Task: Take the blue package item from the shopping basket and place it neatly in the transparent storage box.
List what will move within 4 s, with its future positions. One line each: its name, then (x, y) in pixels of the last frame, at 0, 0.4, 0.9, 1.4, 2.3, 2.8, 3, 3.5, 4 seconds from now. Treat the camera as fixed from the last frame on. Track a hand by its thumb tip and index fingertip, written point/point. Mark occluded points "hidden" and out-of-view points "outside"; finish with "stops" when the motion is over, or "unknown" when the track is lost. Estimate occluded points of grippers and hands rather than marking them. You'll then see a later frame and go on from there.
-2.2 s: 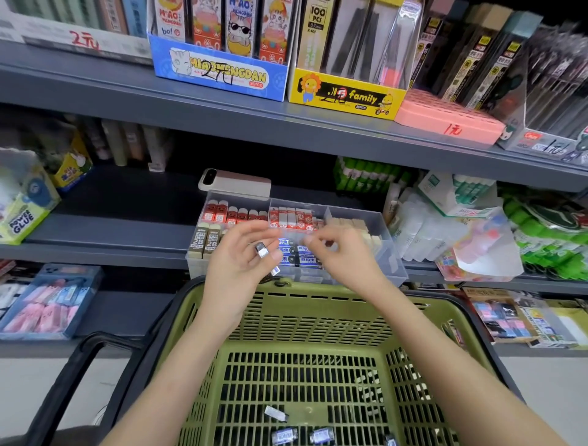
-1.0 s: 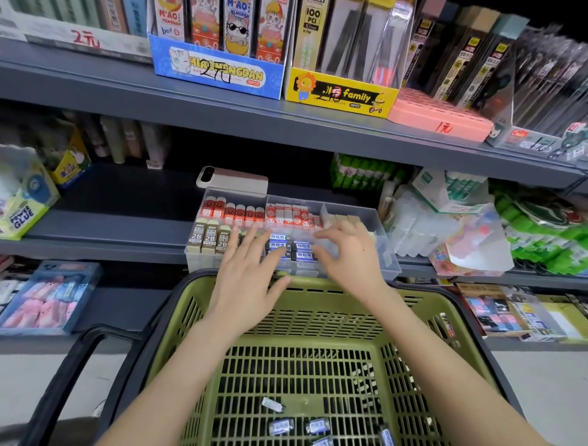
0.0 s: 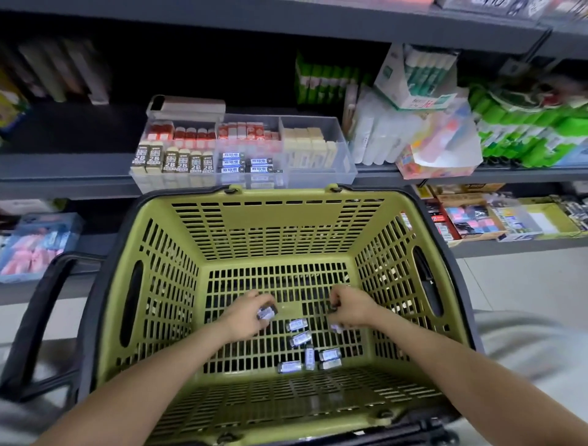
blue packaged eraser: (257, 294) (266, 293) (236, 276) hidden hidden hidden hidden hidden hidden
blue packaged eraser: (266, 314) (272, 280) (249, 269) (244, 283) (191, 161) (187, 167) (189, 168) (200, 175) (200, 172)
blue packaged eraser: (297, 325) (297, 325) (295, 325) (289, 266) (269, 140) (260, 155) hidden hidden hidden
blue packaged eraser: (300, 339) (300, 339) (300, 338) (276, 286) (198, 117) (195, 124) (197, 125) (232, 99) (275, 161)
left hand: (267, 319)/(279, 300) (279, 252)/(291, 275) (263, 247)/(269, 256) (274, 257)/(267, 264) (194, 121)/(201, 127) (191, 130)/(200, 137) (194, 131)/(201, 138) (209, 138)/(227, 140) (204, 133)/(228, 145)
right hand: (331, 320)/(331, 308) (264, 286)/(266, 263) (300, 347)/(287, 312) (281, 276)/(285, 268) (273, 138)/(273, 130) (268, 147)/(270, 132) (265, 139)/(265, 120) (245, 104)/(241, 97) (270, 150)/(268, 147)

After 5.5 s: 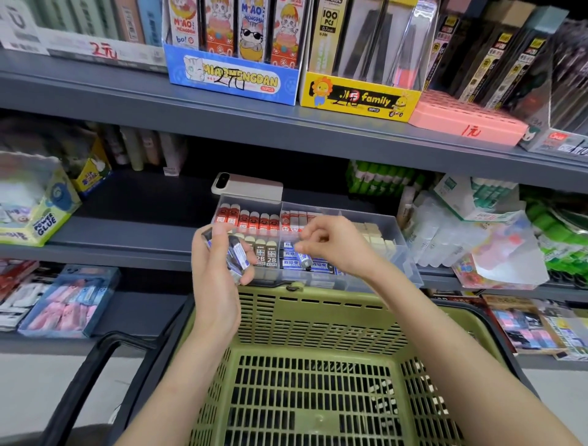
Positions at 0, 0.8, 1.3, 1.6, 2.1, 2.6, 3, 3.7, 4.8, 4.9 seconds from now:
blue packaged eraser: (239, 256) (254, 272) (247, 246) (256, 251) (276, 247) (292, 245) hidden hidden hidden hidden
left hand: (221, 222)/(233, 228) (241, 226)/(267, 234) (237, 223)/(266, 222) (247, 229)/(266, 224) (267, 232)/(267, 228) (252, 236)/(250, 221) (269, 240)/(261, 227) (301, 282)/(291, 263) outside outside
right hand: (291, 245)/(300, 240) (256, 259)/(258, 243) (309, 230)/(297, 230) (294, 249)/(286, 251) (279, 249)/(277, 249) (297, 237)/(301, 241) (274, 255)/(270, 261) (308, 228)/(310, 235) outside outside

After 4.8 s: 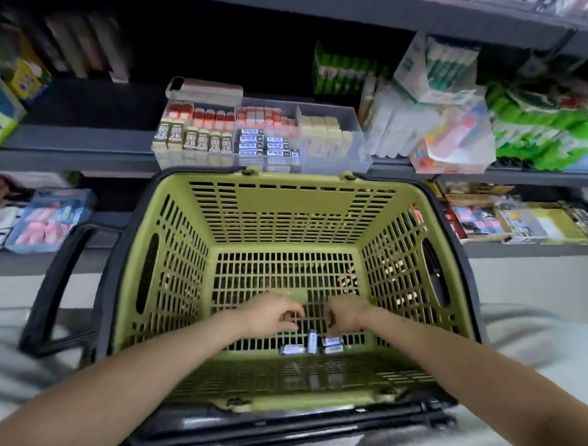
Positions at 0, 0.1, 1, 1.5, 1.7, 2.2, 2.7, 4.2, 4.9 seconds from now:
blue packaged eraser: (293, 349) (293, 349) (302, 338) (304, 304) (292, 259) (262, 213) (247, 153) (214, 138) (212, 125)
blue packaged eraser: (312, 342) (312, 342) (310, 339) (310, 306) (303, 264) (273, 214) (257, 155) (226, 139) (236, 122)
blue packaged eraser: (333, 341) (333, 343) (340, 311) (329, 284) (319, 229) (288, 182) (275, 143) hidden hidden
blue packaged eraser: (334, 349) (334, 349) hidden hidden hidden (282, 192) (271, 122) (279, 115) (273, 133)
left hand: (298, 327)/(305, 315) (292, 342)/(303, 319) (319, 354)/(316, 321) (311, 299)/(314, 295) (299, 235)/(312, 254) (282, 192)/(299, 194) (273, 135)/(284, 143) (227, 108)/(250, 118) (236, 123)/(241, 125)
right hand: (326, 334)/(330, 326) (320, 342)/(337, 330) (328, 306)/(334, 292) (319, 277)/(325, 273) (307, 235)/(319, 229) (288, 192)/(285, 174) (279, 142)/(276, 133) (286, 110)/(286, 100) (274, 123)/(272, 118)

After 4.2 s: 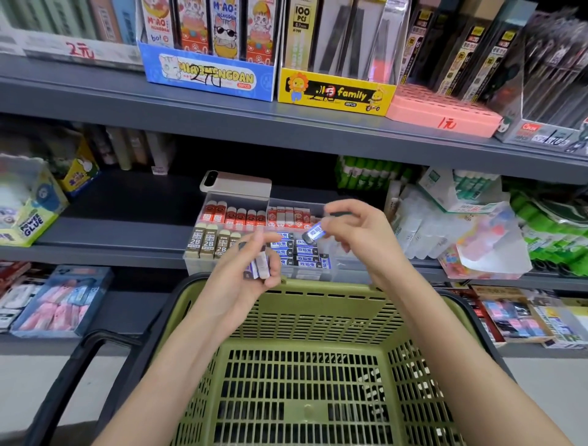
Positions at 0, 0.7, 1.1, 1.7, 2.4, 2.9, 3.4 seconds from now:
blue packaged eraser: (252, 268) (251, 252) (262, 271) (271, 244) (294, 253) (315, 233) hidden
blue packaged eraser: (263, 265) (275, 247) (292, 242) (306, 245) hidden hidden hidden
blue packaged eraser: (314, 233) (305, 244) hidden hidden hidden hidden hidden
left hand: (266, 230)/(286, 238) (273, 245)/(276, 241) (274, 241)/(296, 251) (276, 244)/(276, 230) (292, 262)/(291, 239) (316, 262)/(299, 250) (309, 265)/(297, 250)
right hand: (320, 224)/(321, 216) (306, 233)/(303, 225) (299, 233)/(296, 232) (316, 237)/(320, 243) (304, 254)/(296, 253) (323, 221)/(329, 227) (311, 235)/(324, 241)

